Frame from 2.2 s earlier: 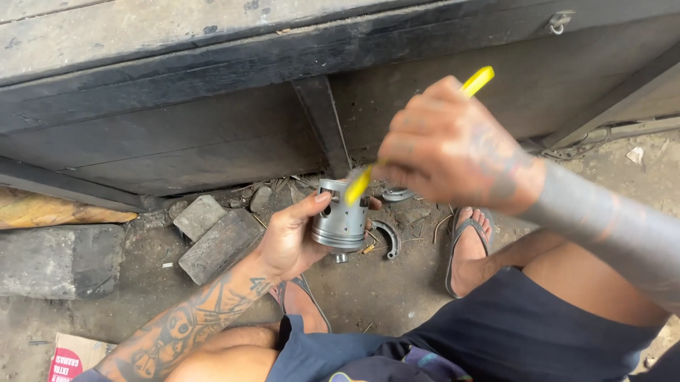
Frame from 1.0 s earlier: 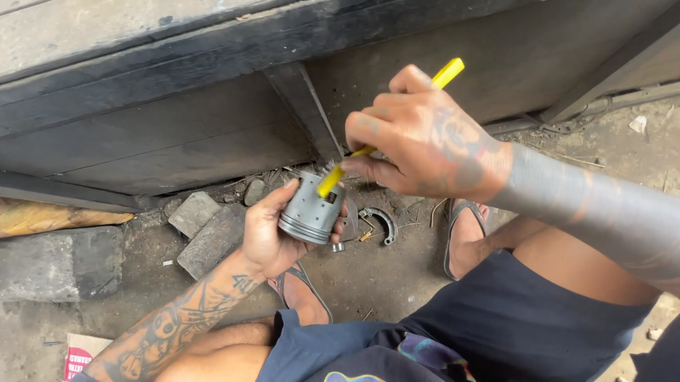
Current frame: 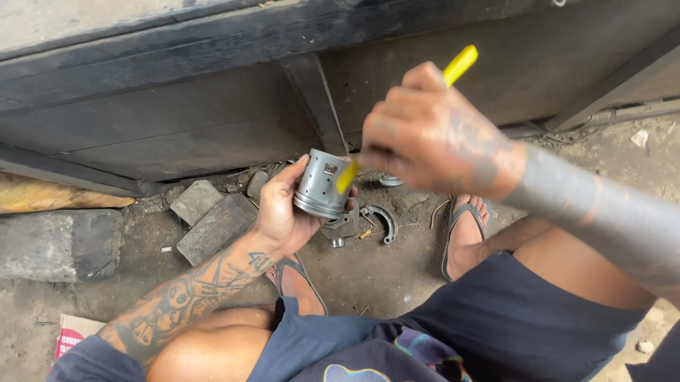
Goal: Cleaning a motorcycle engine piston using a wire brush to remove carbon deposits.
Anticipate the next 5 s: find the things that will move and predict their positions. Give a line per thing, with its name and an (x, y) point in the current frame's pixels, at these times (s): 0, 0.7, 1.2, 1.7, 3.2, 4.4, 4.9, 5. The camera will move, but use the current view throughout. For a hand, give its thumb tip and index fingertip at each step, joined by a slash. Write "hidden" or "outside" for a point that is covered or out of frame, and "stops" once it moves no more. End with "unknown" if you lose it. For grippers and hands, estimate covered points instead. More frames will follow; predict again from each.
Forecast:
silver engine piston: (323, 185) (320, 181) (320, 181) (317, 182) (322, 180) (325, 174) (334, 169) (338, 171)
yellow-handled wire brush: (354, 170) (346, 174) (343, 197) (342, 200) (358, 155) (356, 148) (364, 140) (356, 185)
left hand: (302, 159)/(343, 162) (296, 149)/(342, 155) (301, 149)/(338, 160) (303, 152)/(332, 162) (296, 148)/(341, 160) (294, 148)/(337, 148) (310, 157)/(329, 148) (315, 160)/(332, 143)
right hand: (365, 156)/(379, 149) (362, 158)/(372, 152) (355, 181)/(368, 173) (354, 185)/(363, 175) (370, 142)/(385, 136) (374, 144)/(389, 138) (373, 140)/(398, 132) (366, 187)/(384, 174)

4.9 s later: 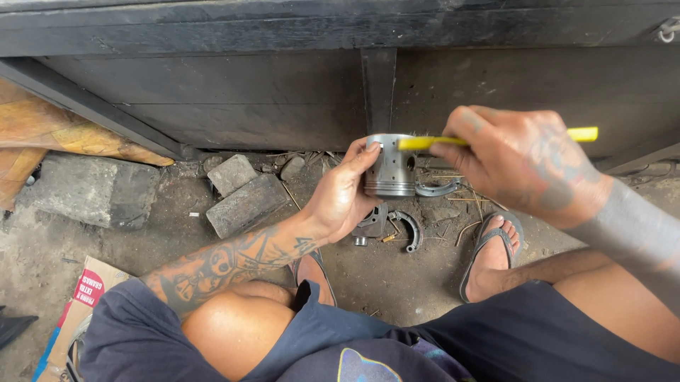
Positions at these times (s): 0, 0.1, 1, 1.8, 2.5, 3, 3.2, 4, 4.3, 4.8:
silver engine piston: (390, 166) (394, 168) (403, 184) (403, 195) (402, 193) (405, 194) (400, 193) (401, 194) (405, 197) (399, 192)
yellow-handled wire brush: (433, 142) (414, 185) (488, 128) (454, 164) (456, 155) (495, 114) (495, 126) (467, 139) (493, 127) (448, 192)
left hand: (371, 148)/(388, 144) (376, 152)/(392, 139) (384, 191)/(399, 149) (400, 214)/(400, 157) (399, 212)/(399, 159) (399, 218)/(401, 152) (402, 223)/(398, 148) (399, 221)/(407, 150) (405, 233)/(409, 153) (400, 229)/(405, 162)
right hand: (442, 145)/(470, 142) (424, 188)/(445, 180) (487, 144)/(490, 129) (465, 162)/(474, 154) (464, 154)/(473, 147) (489, 116)/(504, 110) (490, 140)/(498, 125) (490, 138)/(490, 129) (490, 130)/(506, 121) (459, 202)/(462, 188)

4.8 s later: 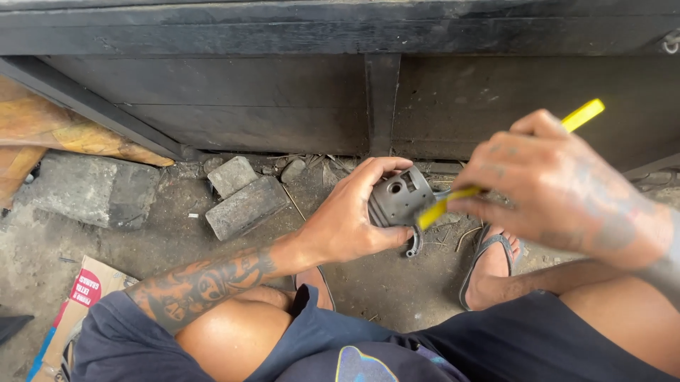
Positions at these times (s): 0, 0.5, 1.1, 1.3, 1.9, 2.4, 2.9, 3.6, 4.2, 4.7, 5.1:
silver engine piston: (401, 197) (396, 196) (395, 195) (394, 196) (392, 191) (400, 189) (404, 190) (394, 157) (402, 160) (406, 158) (393, 161)
yellow-handled wire brush: (450, 198) (451, 194) (456, 169) (453, 178) (503, 126) (452, 171) (440, 190) (467, 172) (489, 173) (483, 161) (451, 184)
left hand: (402, 236)/(407, 168) (397, 233)/(405, 164) (395, 232)/(405, 164) (395, 232)/(405, 166) (391, 225)/(399, 159) (386, 221)/(408, 138) (385, 222)/(411, 138) (372, 155)/(401, 116) (379, 171)/(397, 109) (391, 168)/(397, 111) (388, 179)/(382, 115)
right hand: (462, 209)/(465, 195) (463, 204)/(467, 189) (466, 170)/(474, 159) (469, 180)/(470, 173) (490, 135)/(507, 124) (473, 171)/(476, 164) (453, 194)/(457, 181) (475, 183)/(469, 170) (501, 181)/(502, 166) (506, 155)/(507, 142) (471, 189)/(472, 207)

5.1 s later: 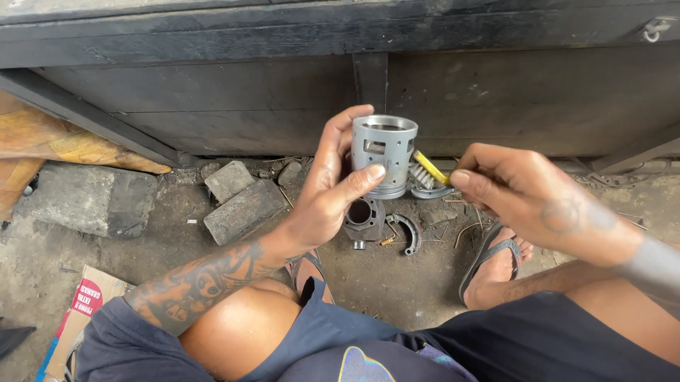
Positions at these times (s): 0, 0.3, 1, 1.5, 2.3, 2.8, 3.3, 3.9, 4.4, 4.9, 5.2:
silver engine piston: (381, 156) (378, 177) (366, 159) (378, 169) (374, 159) (393, 159) (381, 143) (385, 155) (404, 201) (412, 193) (420, 211)
yellow-handled wire brush: (442, 178) (451, 192) (430, 170) (450, 130) (483, 112) (445, 164) (455, 176) (437, 174) (447, 199) (487, 190) (478, 197)
left hand: (377, 174)/(369, 111) (376, 212)/(351, 156) (364, 198)/(339, 123) (363, 147)/(394, 157) (357, 143)/(392, 137) (372, 135)/(409, 137) (376, 137)/(390, 125) (370, 134)/(395, 145) (400, 188)/(415, 197) (397, 169)/(425, 185) (403, 182)/(431, 203)
right hand: (462, 182)/(464, 200) (458, 178)/(458, 209) (439, 183)/(443, 173) (469, 114)/(478, 135) (486, 122)/(492, 108) (456, 173)/(446, 161) (462, 184)/(454, 173) (453, 177)/(453, 166) (464, 204)/(450, 187) (467, 218)/(475, 181) (432, 246)/(471, 222)

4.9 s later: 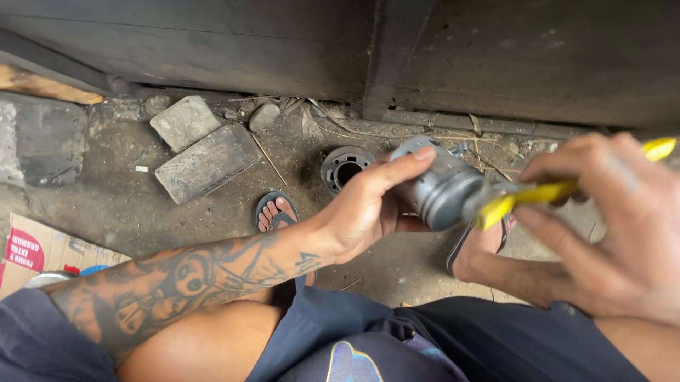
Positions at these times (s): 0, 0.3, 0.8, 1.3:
silver engine piston: (438, 184) (442, 201) (445, 221) (437, 222)
yellow-handled wire brush: (544, 193) (528, 200) (525, 234) (528, 244)
left hand: (425, 154)/(453, 168) (426, 167)/(451, 185) (431, 188)/(454, 214) (415, 184)/(449, 210)
right hand: (507, 222)/(530, 181) (457, 253)/(513, 231) (510, 282)/(500, 216) (510, 290)/(506, 221)

